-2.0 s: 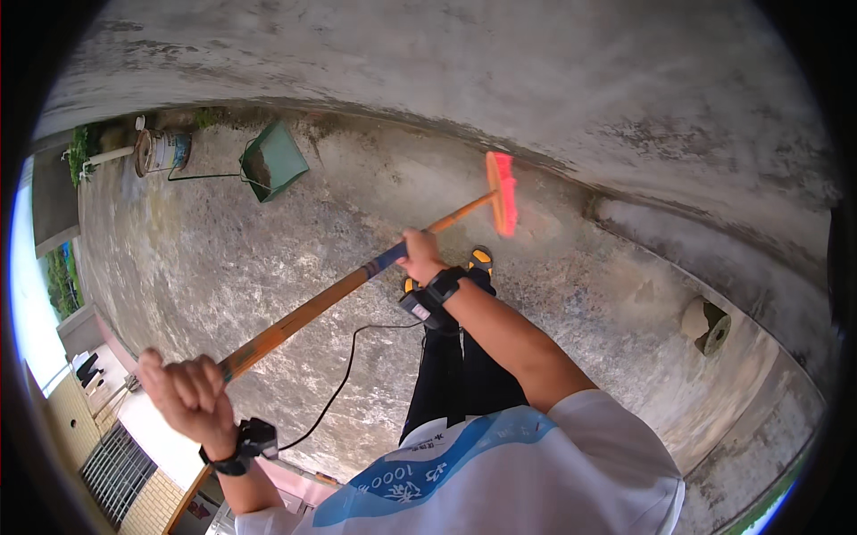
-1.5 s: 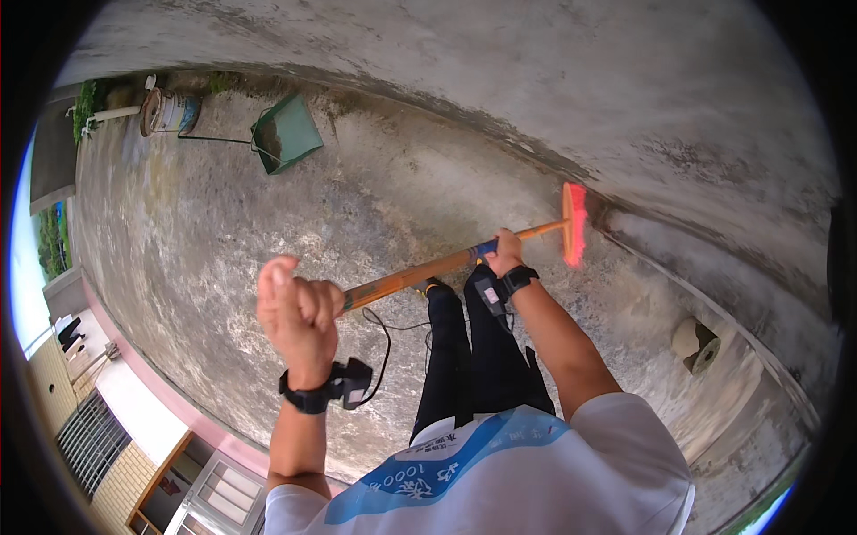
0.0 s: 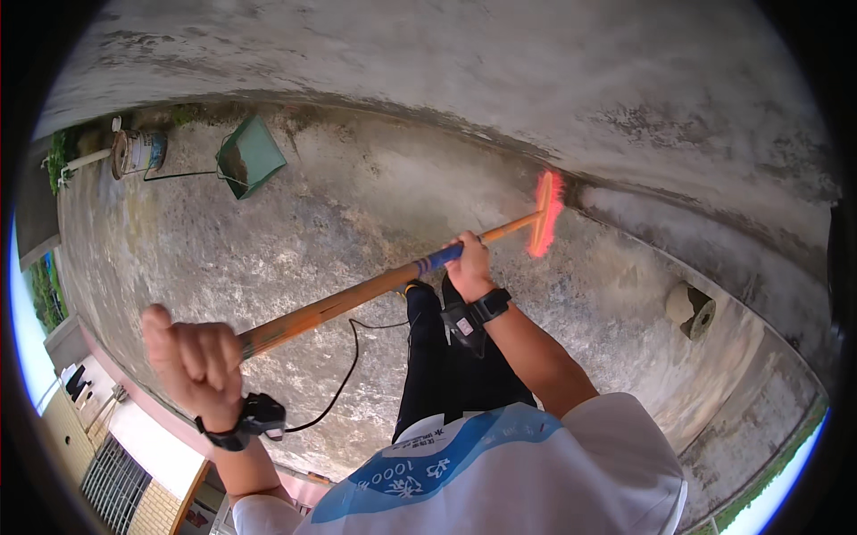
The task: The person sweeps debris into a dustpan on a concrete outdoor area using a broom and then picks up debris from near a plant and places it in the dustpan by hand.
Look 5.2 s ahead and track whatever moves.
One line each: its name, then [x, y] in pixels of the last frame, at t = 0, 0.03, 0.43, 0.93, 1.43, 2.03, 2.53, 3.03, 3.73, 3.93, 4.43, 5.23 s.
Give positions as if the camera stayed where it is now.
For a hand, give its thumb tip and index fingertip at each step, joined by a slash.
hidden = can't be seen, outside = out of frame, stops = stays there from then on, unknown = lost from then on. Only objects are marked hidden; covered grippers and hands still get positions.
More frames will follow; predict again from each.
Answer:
wooden-handled broom with pink bristles: [442, 257] [458, 253] [319, 307] [351, 287] [405, 261] [390, 288] [276, 324] [227, 295] [208, 275] [148, 242] [217, 227] [212, 244]
left hand: [169, 321]/[183, 310] [200, 301]/[218, 291] [139, 472]/[126, 446] [149, 439]/[139, 414] [192, 371]/[202, 353] [213, 376]/[218, 361] [176, 474]/[173, 462] [135, 429]/[134, 417] [95, 348]/[101, 341] [60, 349]/[64, 351] [95, 266]/[99, 257] [113, 302]/[117, 292]
right hand: [465, 229]/[465, 233] [476, 228]/[477, 231] [347, 262]/[350, 267] [380, 248]/[379, 253] [423, 231]/[424, 234] [419, 248]/[420, 251] [307, 273]/[310, 275] [274, 238]/[275, 238] [275, 238]/[275, 241] [205, 210]/[206, 213] [290, 209]/[290, 212] [275, 217]/[274, 220]

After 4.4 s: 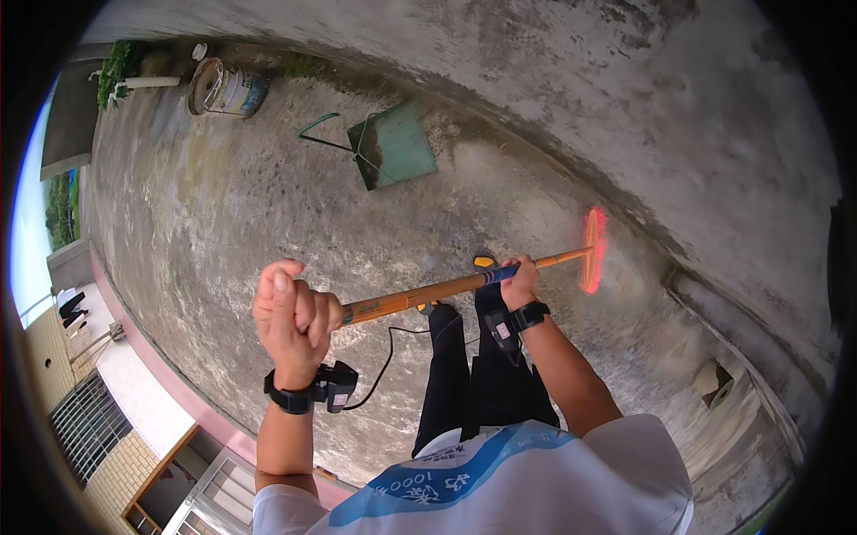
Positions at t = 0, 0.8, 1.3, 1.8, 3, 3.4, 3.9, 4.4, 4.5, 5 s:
wooden-handled broom with pink bristles: [501, 274] [451, 280] [335, 297] [547, 285] [254, 272] [300, 230] [370, 228] [328, 321] [328, 338] [327, 355]
left hand: [260, 286]/[281, 274] [249, 331]/[260, 316] [159, 429]/[155, 411] [418, 297]/[437, 293] [89, 369]/[90, 359] [116, 260]/[132, 253] [123, 192]/[139, 172] [271, 152]/[286, 132] [299, 152]/[311, 124] [315, 143]/[318, 141]
right hand: [511, 251]/[511, 255] [476, 249]/[476, 253] [365, 254]/[366, 258] [556, 259]/[557, 262] [314, 221]/[314, 223] [364, 211]/[365, 213] [364, 215]/[365, 219] [301, 396]/[303, 391] [290, 420]/[293, 416] [262, 438]/[267, 439]

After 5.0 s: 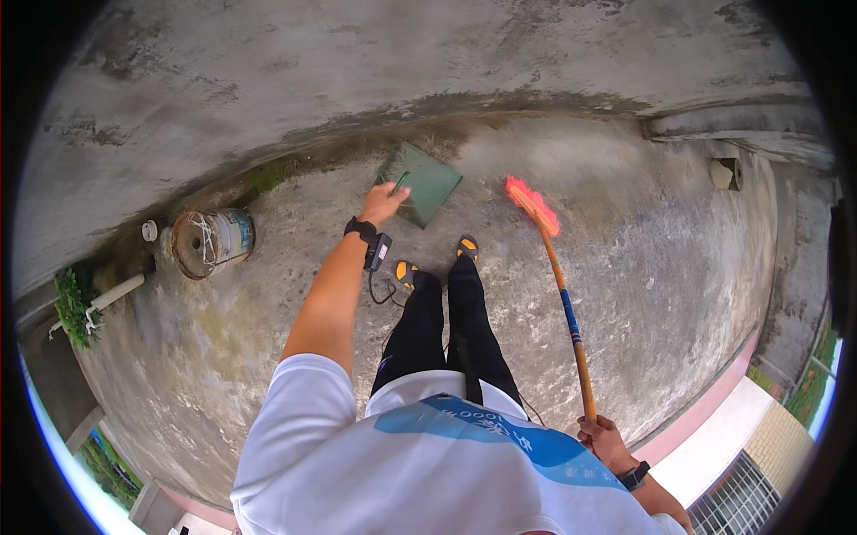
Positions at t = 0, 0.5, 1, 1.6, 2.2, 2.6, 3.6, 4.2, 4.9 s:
wooden-handled broom with pink bristles: [569, 314] [530, 307] [308, 237] [128, 233] [152, 214] [167, 200] [201, 172] [208, 181] [136, 234]
green long-handled dustpan: [420, 183] [360, 233] [323, 299] [300, 329] [265, 328] [251, 320] [289, 313] [282, 296] [278, 297]
left hand: [403, 191]/[395, 192] [338, 287]/[338, 307] [288, 349]/[301, 355] [253, 416]/[272, 417] [217, 405]/[235, 409] [204, 400]/[221, 402] [233, 378]/[250, 380] [246, 357]/[260, 354] [234, 363]/[243, 358]
right hand: [581, 426]/[582, 424] [599, 398]/[602, 397] [477, 279]/[477, 278] [173, 204]/[178, 206] [191, 189]/[194, 193] [207, 167]/[215, 170] [253, 121]/[255, 120] [247, 145]/[249, 144] [148, 204]/[149, 203]

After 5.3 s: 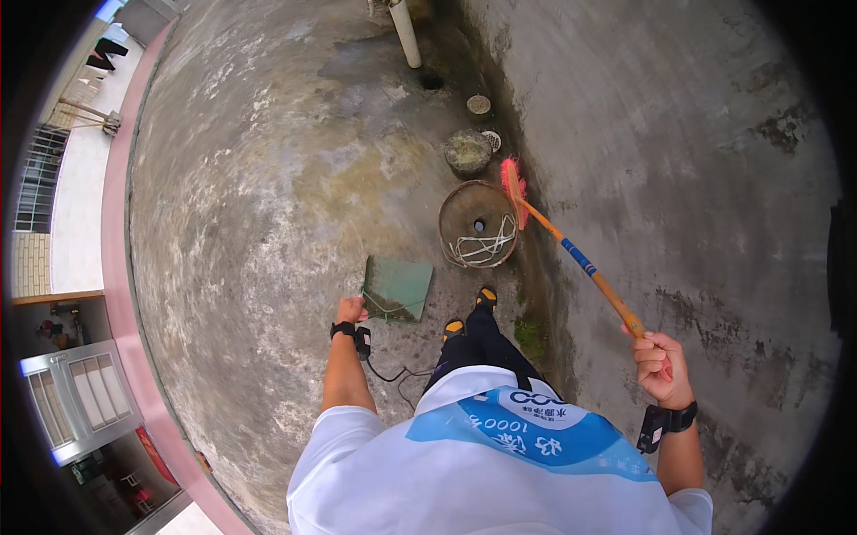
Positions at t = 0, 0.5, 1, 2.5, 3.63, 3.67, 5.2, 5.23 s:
wooden-handled broom with pink bristles: [578, 257] [533, 160] [440, 57] [332, 229] [353, 198] [354, 199] [557, 186] [556, 191]
round white drain strainer: [491, 140] [491, 140] [491, 140] [491, 155] [482, 101] stops
left hand: [361, 294]/[361, 300] [451, 208]/[442, 150] [408, 63]/[419, 68] [186, 118]/[196, 123] [212, 116]/[220, 125] [211, 118]/[219, 127] [587, 232]/[589, 167] [569, 232]/[570, 157]
right hand: [652, 331]/[631, 326] [552, 152]/[554, 172] [481, 118]/[481, 128] [495, 156]/[498, 151] [488, 119]/[488, 117] [487, 118]/[488, 116] [579, 187]/[569, 186] [586, 192]/[579, 191]

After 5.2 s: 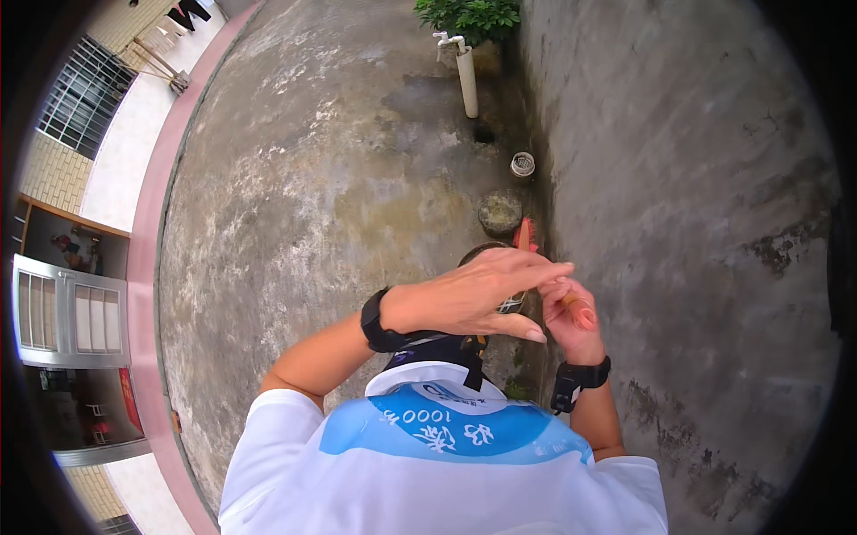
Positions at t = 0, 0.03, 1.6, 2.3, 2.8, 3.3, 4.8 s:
wooden-handled broom with pink bristles: [546, 272] [546, 275] [549, 335] [518, 423] [512, 480] [501, 471] [537, 367]
left hand: [539, 323]/[559, 268] [520, 320]/[541, 259] [195, 424]/[197, 416] [299, 368]/[307, 363] [335, 390]/[341, 383] [347, 374]/[353, 367] [341, 307]/[346, 303]
right hand: [566, 276]/[557, 273] [572, 281]/[566, 279] [578, 412]/[571, 421] [508, 505]/[500, 512] outside outside [519, 463]/[515, 474]

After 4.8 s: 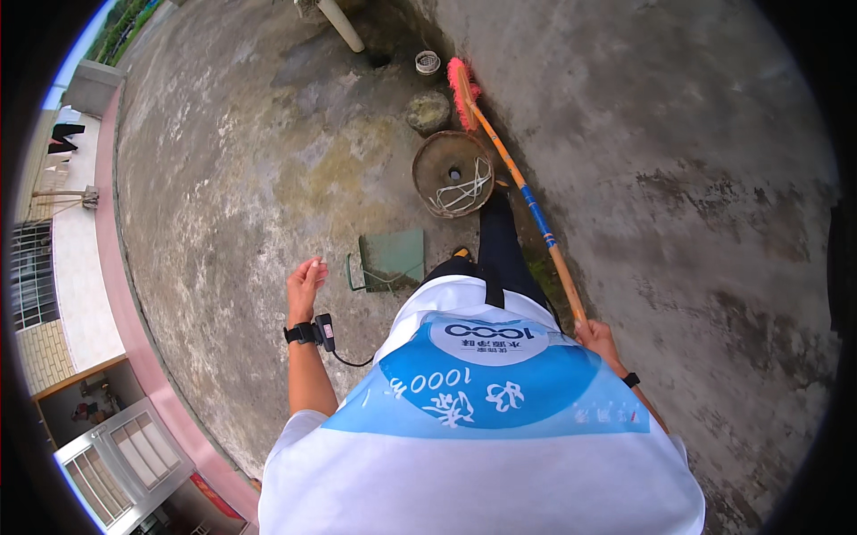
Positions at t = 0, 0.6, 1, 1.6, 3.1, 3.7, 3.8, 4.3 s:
wooden-handled broom with pink bristles: [538, 215] [551, 268] [567, 332] [556, 335] [549, 367] [519, 382] [522, 384] [533, 367]
green long-handled dustpan: [392, 259] [392, 259] [392, 259] [392, 259] [392, 259] [396, 259] [394, 259] [383, 274]
left hand: [317, 264]/[321, 259] [333, 267]/[337, 264] [358, 321]/[362, 316] [355, 359]/[357, 352] [356, 294]/[355, 287] [367, 266]/[355, 254] [363, 262]/[360, 261] [303, 299]/[311, 309]
right hand: [579, 323]/[582, 337] [584, 355]/[582, 372] [593, 417]/[588, 429] [576, 408]/[576, 420] [557, 448]/[555, 436] [533, 473]/[530, 472] [531, 481]/[531, 477] [552, 452]/[549, 445]

